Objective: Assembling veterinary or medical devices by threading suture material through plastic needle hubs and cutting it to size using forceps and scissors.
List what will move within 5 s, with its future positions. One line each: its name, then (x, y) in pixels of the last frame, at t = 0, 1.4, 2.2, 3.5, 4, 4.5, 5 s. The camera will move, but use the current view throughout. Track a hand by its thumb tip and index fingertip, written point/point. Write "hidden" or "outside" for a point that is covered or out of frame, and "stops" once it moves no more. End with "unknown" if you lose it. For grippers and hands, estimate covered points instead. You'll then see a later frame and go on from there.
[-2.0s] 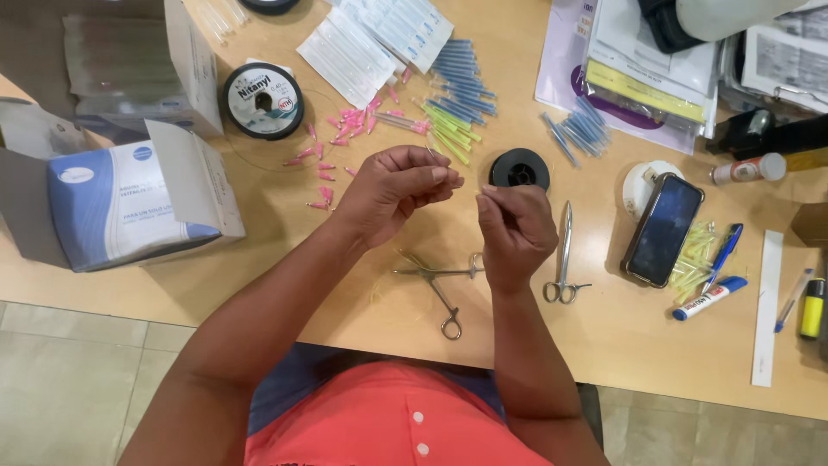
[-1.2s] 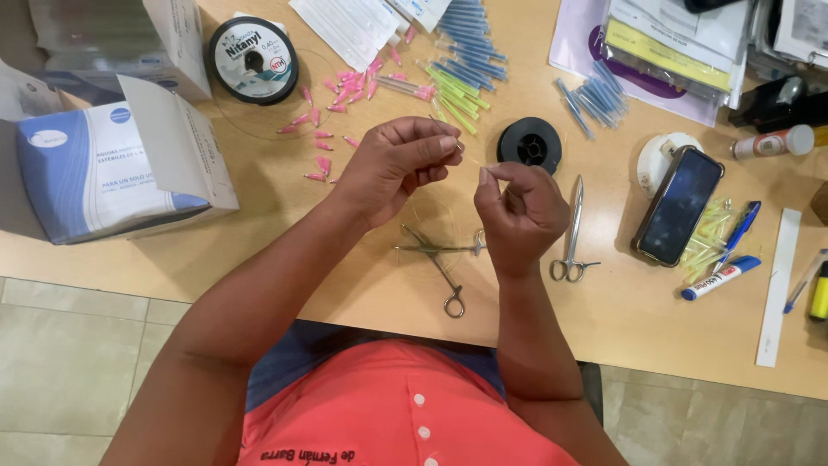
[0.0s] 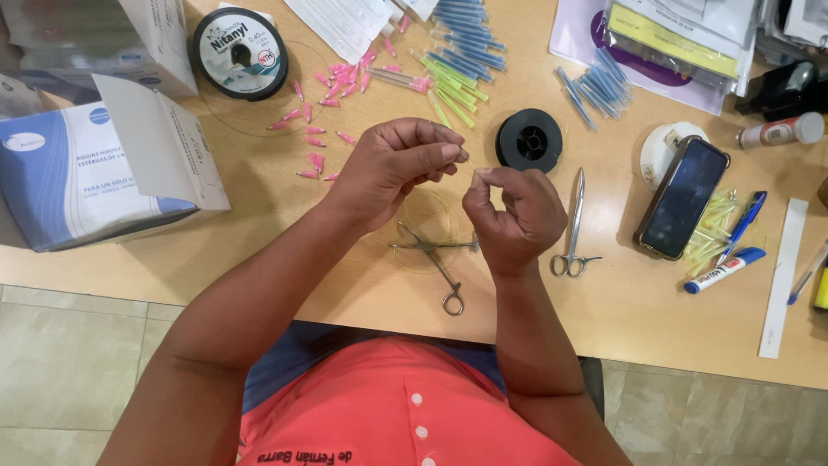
thin yellow-green suture thread: (435, 207) (436, 213) (430, 205) (447, 224) (443, 230) (440, 224) (446, 220)
left hand: (457, 151)/(458, 144) (455, 154)/(457, 138) (450, 150)/(459, 134) (460, 214)/(483, 187) (460, 208)/(477, 193) (459, 201)/(474, 194) (455, 186)/(462, 181)
right hand: (483, 169)/(487, 176) (462, 165)/(485, 155) (459, 165)/(479, 159) (482, 162)/(481, 151) (510, 139)/(502, 143) (484, 153)/(525, 104) (501, 145)/(492, 143)

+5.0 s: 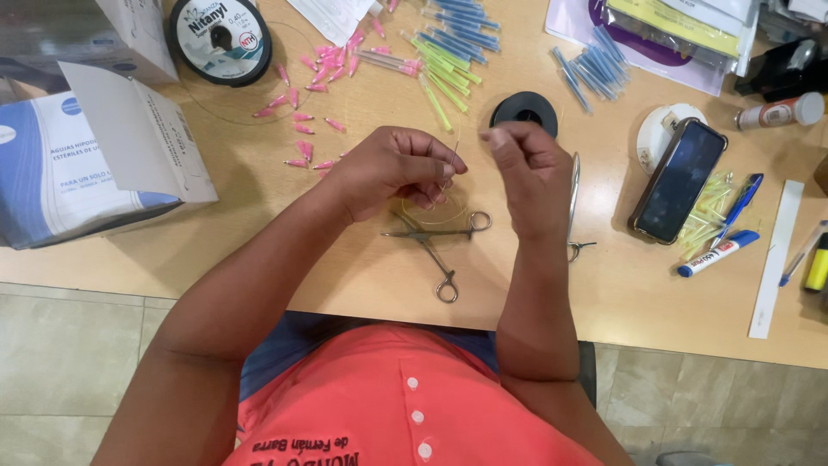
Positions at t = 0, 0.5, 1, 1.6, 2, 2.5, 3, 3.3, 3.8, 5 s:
thin yellow-green suture thread: (440, 207) (476, 147) (467, 163) (467, 161) (469, 160) (486, 145) (479, 141) (485, 145) (490, 137) (489, 127)
left hand: (449, 172)/(456, 166) (454, 188)/(459, 181) stops
right hand: (496, 129)/(487, 128) (521, 113)/(513, 109) (497, 126)/(489, 124) (487, 130)/(488, 132) (489, 130)/(488, 130) (523, 116)/(520, 125) (499, 127)/(493, 136) (513, 120)/(515, 131) (517, 118)/(517, 133) (481, 140)/(480, 148)

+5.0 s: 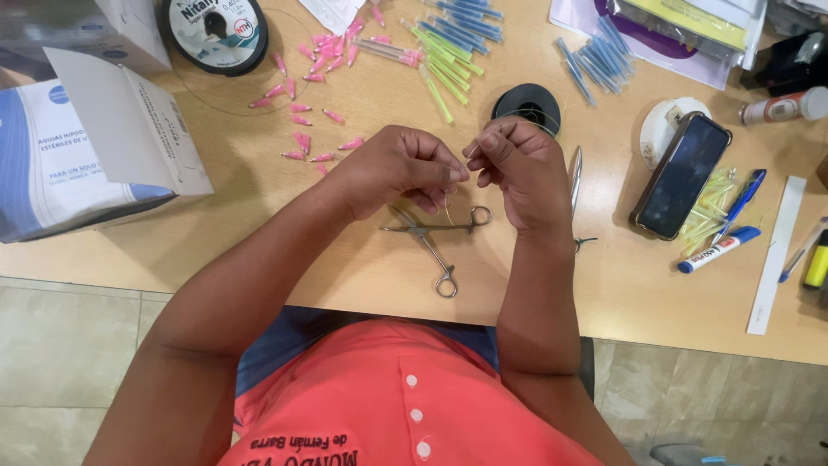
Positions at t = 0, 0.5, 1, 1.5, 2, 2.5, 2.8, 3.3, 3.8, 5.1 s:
curved steel forceps: (432, 239) (432, 239) (432, 239) (432, 239) (432, 239) (432, 239) (432, 239) (432, 239) (428, 250) (438, 218)
thin yellow-green suture thread: (492, 119) (500, 117) (499, 118) (499, 118) (507, 116) (513, 114) (512, 113) (513, 112) (495, 129) (497, 124)
thin metal needle: (459, 172) (461, 171) (461, 169) (462, 169) (461, 171) (463, 169) (463, 169) (448, 125) (424, 169) (426, 185)
left hand: (455, 182)/(460, 176) (457, 183)/(461, 177) (456, 185)/(461, 177) (457, 185)/(460, 179) (458, 179)/(462, 177) (458, 181)/(462, 179) (459, 182)/(463, 179) (446, 133)/(447, 137) (428, 178)/(426, 174) (418, 203)/(426, 183)
right hand: (483, 132)/(482, 141) (480, 140)/(481, 139) (492, 130)/(492, 132) (496, 125)/(495, 127) (495, 128)/(478, 127) (470, 154)/(474, 125) (470, 155)/(478, 123) (459, 199)/(473, 161) (453, 282)/(453, 240) (492, 273)/(412, 271)

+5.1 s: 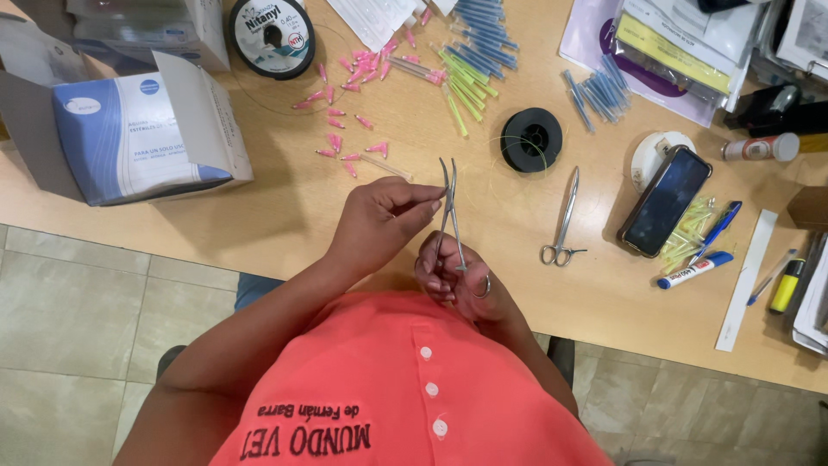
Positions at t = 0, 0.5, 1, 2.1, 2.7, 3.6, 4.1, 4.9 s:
thin yellow-green suture thread: (507, 145) (506, 150) (505, 151) (506, 146) (503, 154) (501, 153) (501, 157) (501, 162)
right hand: (493, 269)/(422, 264) (486, 268)/(430, 276) (452, 261)/(438, 292) (497, 268)/(419, 279) (499, 261)/(444, 290) (488, 260)/(450, 298) (498, 262)/(448, 299) (501, 261)/(456, 301)

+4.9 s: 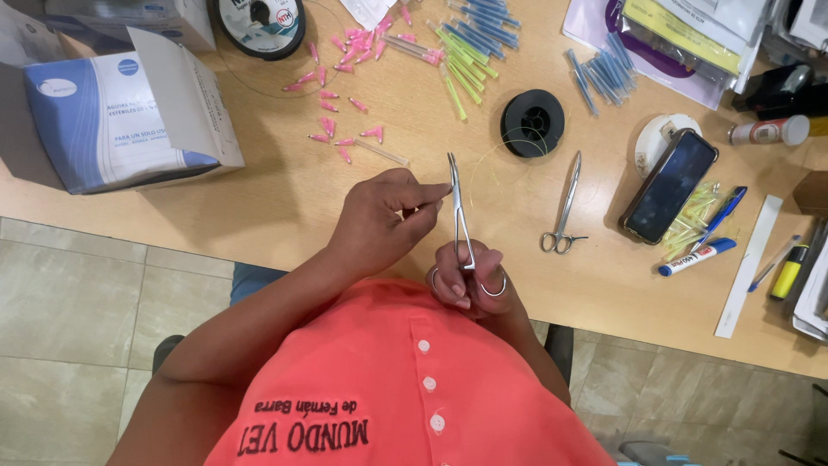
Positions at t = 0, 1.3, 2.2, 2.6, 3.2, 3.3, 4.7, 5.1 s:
curved steel forceps: (461, 217) (462, 220) (459, 220) (459, 220) (461, 225) (457, 236) (449, 239) (448, 237)
thin yellow-green suture thread: (502, 144) (501, 154) (505, 147) (504, 149) (506, 152) (503, 153) (468, 175) (469, 182)
thin metal needle: (449, 189) (452, 195) (448, 192) (449, 192) (451, 193) (441, 188) (434, 200) (433, 201)
left hand: (429, 204)/(449, 186) (439, 205)/(451, 191) (433, 202)/(450, 185) (435, 206)/(452, 187) (437, 206)/(449, 191) (433, 196)/(444, 180) (422, 212)/(437, 197) (423, 212)/(436, 198)
right hand: (502, 247)/(455, 289) (514, 251)/(445, 289) (491, 254)/(455, 292) (503, 250)/(454, 291) (503, 272)/(448, 294) (451, 289)/(443, 289) (426, 290)/(444, 288) (422, 281)/(440, 283)

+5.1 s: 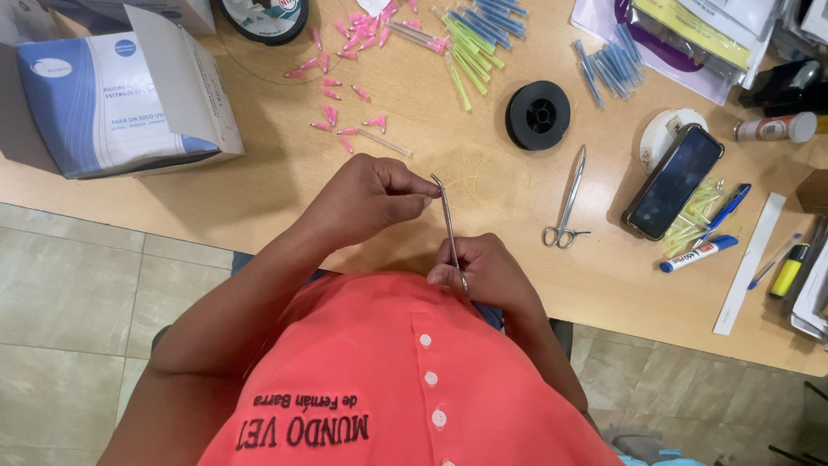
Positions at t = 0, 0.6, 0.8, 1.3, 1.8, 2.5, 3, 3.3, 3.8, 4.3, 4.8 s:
curved steel forceps: (450, 230) (438, 221) (427, 226) stops
thin yellow-green suture thread: (472, 175) (491, 127) (490, 137) (438, 172) (437, 161) (484, 131) (449, 182) (419, 152) (432, 161) (440, 183) (408, 139)
thin metal needle: (436, 193) (410, 140) (414, 150) (427, 177) (429, 172) hidden hidden hidden hidden hidden hidden
left hand: (426, 204)/(439, 190) (406, 150)/(415, 138) (413, 159)/(421, 154) (420, 188)/(428, 188) (427, 190)/(439, 168) (429, 208)/(446, 178) (425, 212)/(443, 185) (418, 179)/(429, 136) (430, 187)/(443, 144) (432, 213)/(450, 177) (407, 168)/(425, 126)
right hand: (422, 274)/(441, 277) (454, 271)/(464, 200) (452, 264)/(458, 200) (449, 159)/(439, 164) (446, 151)/(442, 152) (457, 154)/(452, 153) (460, 172)/(455, 170) (429, 202)/(424, 203) (432, 198)/(441, 213) (455, 182)/(446, 184) (472, 186)/(453, 174)

